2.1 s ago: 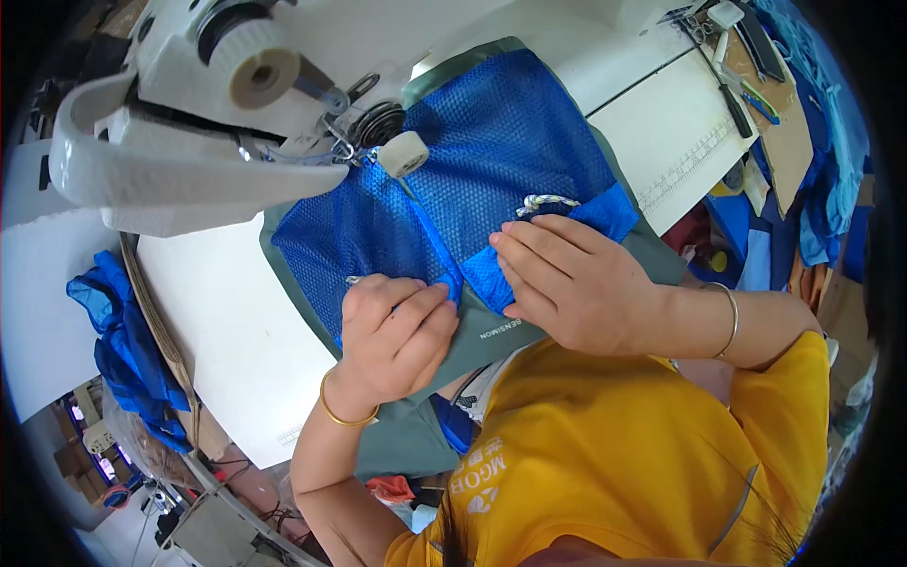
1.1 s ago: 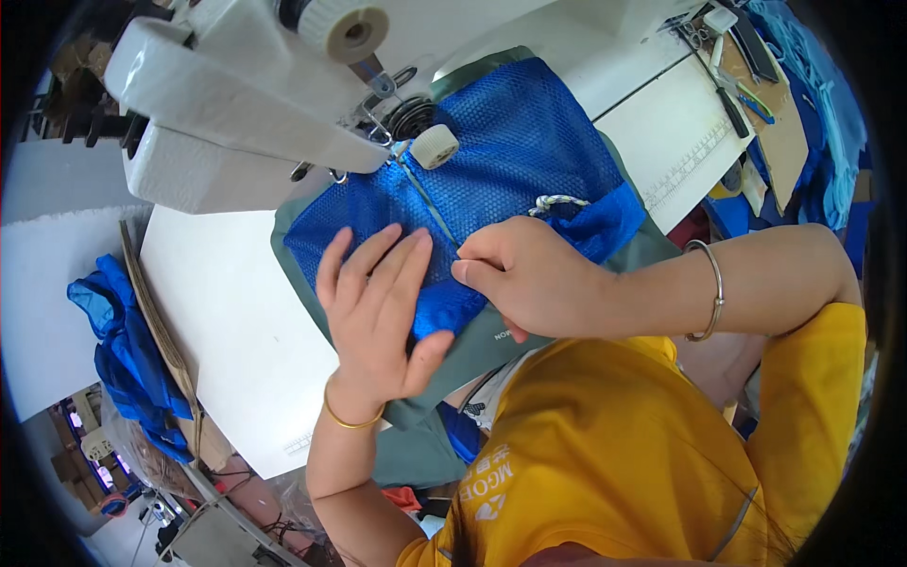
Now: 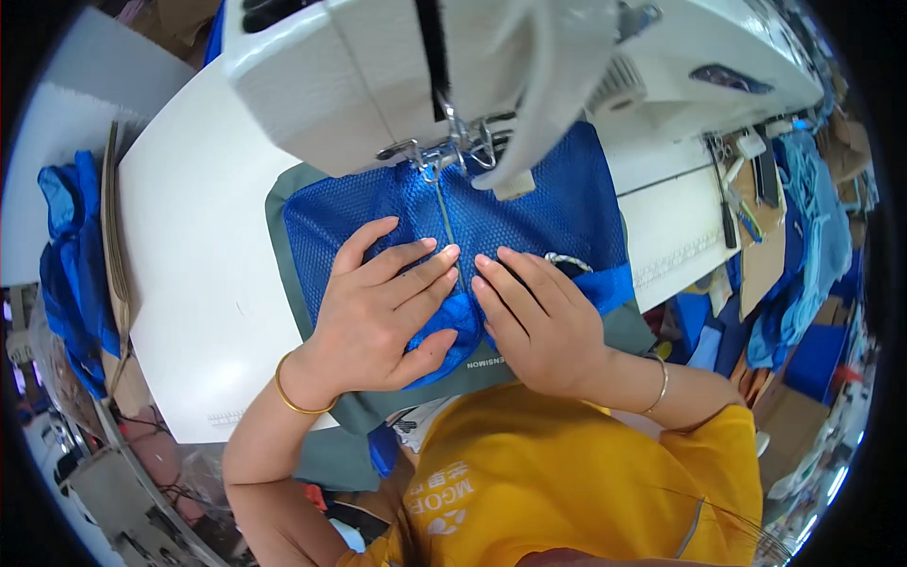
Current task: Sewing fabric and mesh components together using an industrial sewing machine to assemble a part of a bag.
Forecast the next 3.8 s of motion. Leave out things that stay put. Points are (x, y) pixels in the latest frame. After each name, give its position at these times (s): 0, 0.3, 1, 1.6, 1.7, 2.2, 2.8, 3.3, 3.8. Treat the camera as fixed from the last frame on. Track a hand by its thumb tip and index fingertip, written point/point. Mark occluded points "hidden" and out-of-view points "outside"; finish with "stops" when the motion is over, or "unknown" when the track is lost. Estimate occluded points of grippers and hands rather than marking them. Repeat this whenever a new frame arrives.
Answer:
gray-green bag panel with blue mesh pocket: (451, 252) (455, 248) (453, 213) (447, 211) (449, 211) (446, 209) (448, 216) (451, 200) (441, 177)
left hand: (448, 329)/(446, 274) (451, 321)/(454, 266) (436, 274)/(437, 224) (430, 289)/(438, 267) (425, 285)/(435, 267) (428, 283)/(434, 260) (427, 286)/(438, 272) (438, 282)/(446, 265) (419, 255)/(432, 228)
right hand: (497, 323)/(487, 282) (503, 308)/(490, 268) (494, 270)/(477, 228) (484, 277)/(480, 248) (473, 270)/(474, 254) (445, 255)/(457, 291) (470, 300)/(498, 318) (514, 269)/(487, 232) (505, 232)/(494, 213)

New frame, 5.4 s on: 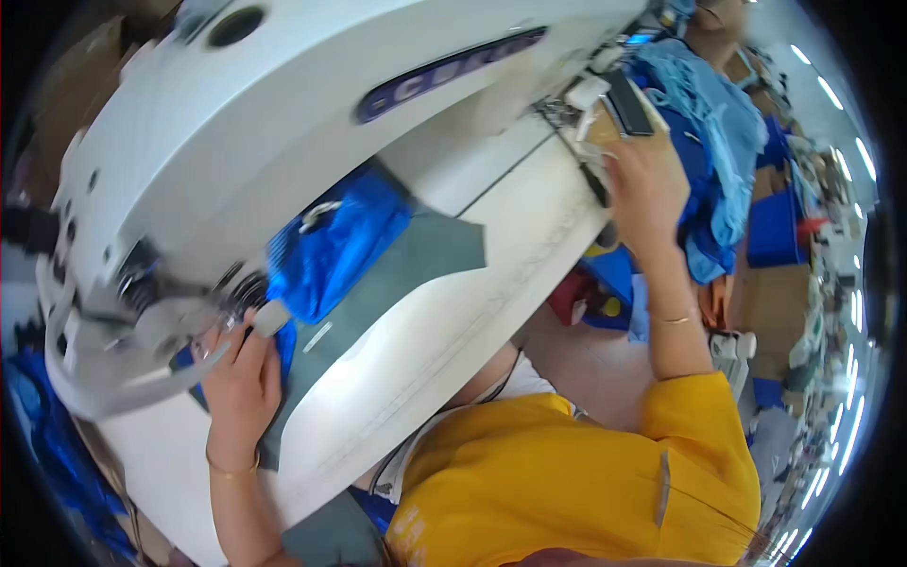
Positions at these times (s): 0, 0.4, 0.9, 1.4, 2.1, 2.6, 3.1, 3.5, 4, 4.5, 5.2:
gray-green bag panel with blue mesh pocket: (276, 291) (290, 275) (295, 288) (291, 278) (269, 273) (270, 267) (280, 268) (284, 270) (275, 262) (269, 273) (268, 274)
green and blue thread snips: (607, 173) (612, 192) hidden hidden (278, 294) (279, 292) (276, 296) (282, 295) (275, 291) (297, 376) (297, 376)
left hand: (257, 343)/(266, 311) (281, 327)/(283, 312) (280, 335)/(282, 312) (283, 336)/(292, 306) (285, 323)/(286, 305) (282, 321)/(285, 299) (282, 327)/(282, 305) (280, 332)/(288, 308) (279, 317)/(286, 298) (201, 356)/(192, 331) (247, 384)/(232, 369)
right hand: (609, 167)/(609, 153) (624, 173)/(618, 169) (339, 273)/(326, 261) (339, 268)/(325, 264) (336, 261)/(319, 246) (335, 257)/(318, 243) (348, 257)/(331, 255) (342, 268)/(326, 266) (335, 255)/(338, 254) (344, 332)/(311, 327) (339, 305)/(301, 298)

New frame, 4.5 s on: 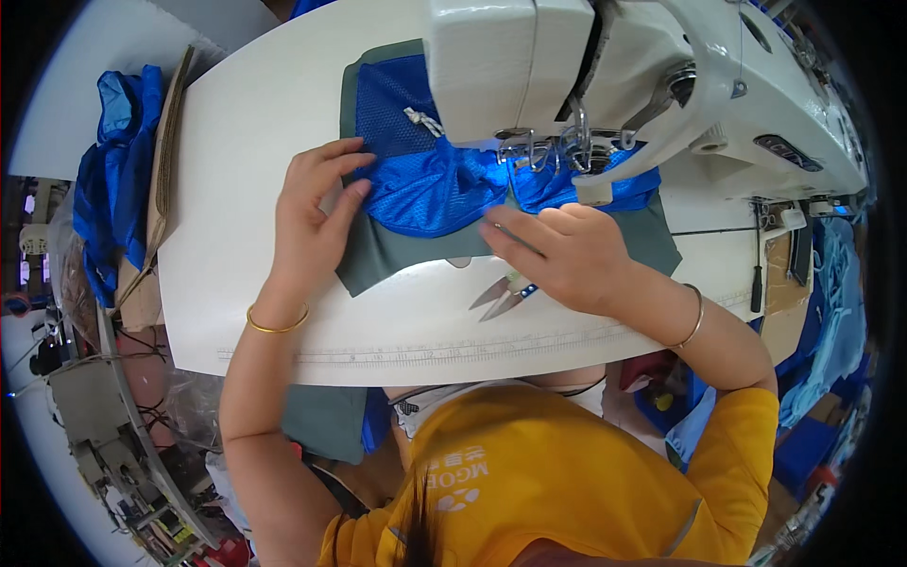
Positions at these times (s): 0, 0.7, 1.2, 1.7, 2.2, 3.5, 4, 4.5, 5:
gray-green bag panel with blue mesh pocket: (493, 159) (494, 159) (485, 158) (484, 160) (483, 161) (498, 175) (506, 173) stops
green and blue thread snips: (509, 292) (509, 292) (509, 292) (509, 292) (509, 292) (536, 219) (529, 204) stops
left hand: (360, 184)/(370, 156) (389, 238)/(390, 214) (390, 231)/(391, 216) (377, 220)/(387, 208) (383, 221)/(390, 214) (461, 214)/(478, 200) (460, 221)/(482, 205) (472, 223)/(488, 211) (476, 224)/(492, 213)
right hand: (518, 254)/(497, 229) (536, 228)/(514, 199) (517, 226)/(505, 211) (506, 219)/(508, 211) (507, 225)/(509, 223) (532, 241)/(541, 197) (531, 217)/(550, 204) (534, 218)/(551, 207) (542, 210)/(546, 207)

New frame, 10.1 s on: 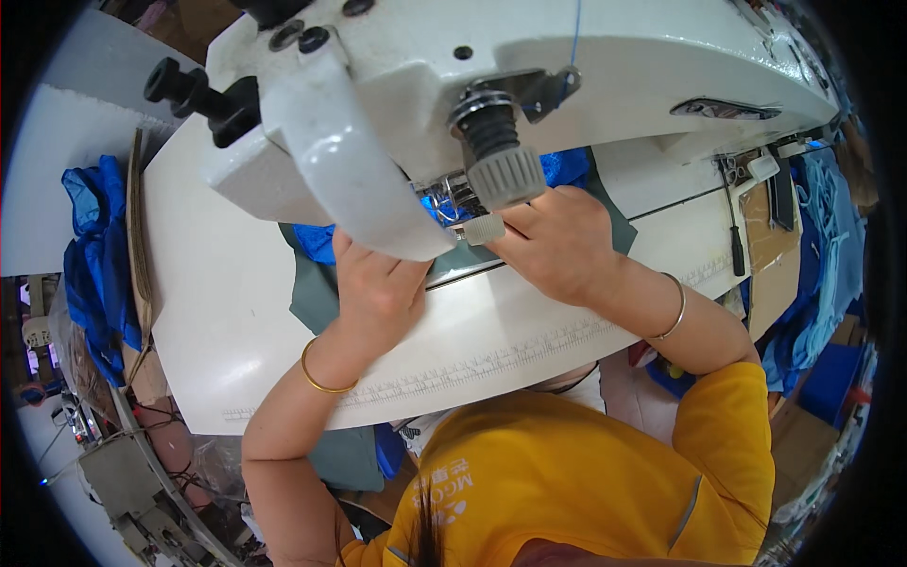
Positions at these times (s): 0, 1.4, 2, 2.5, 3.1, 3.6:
gray-green bag panel with blue mesh pocket: (446, 198) (439, 184) (433, 185) (435, 187) (433, 187) (425, 182)
green and blue thread snips: (479, 231) hidden (468, 213) hidden hidden (463, 202)
left hand: (421, 254)/(429, 244) (421, 232)/(409, 232) (410, 225)/(417, 217) stops
right hand: (484, 240)/(489, 222) (480, 223)/(494, 204) (476, 223)/(494, 213) (474, 214)/(484, 216) (470, 217)/(485, 208) (489, 210)/(479, 196)

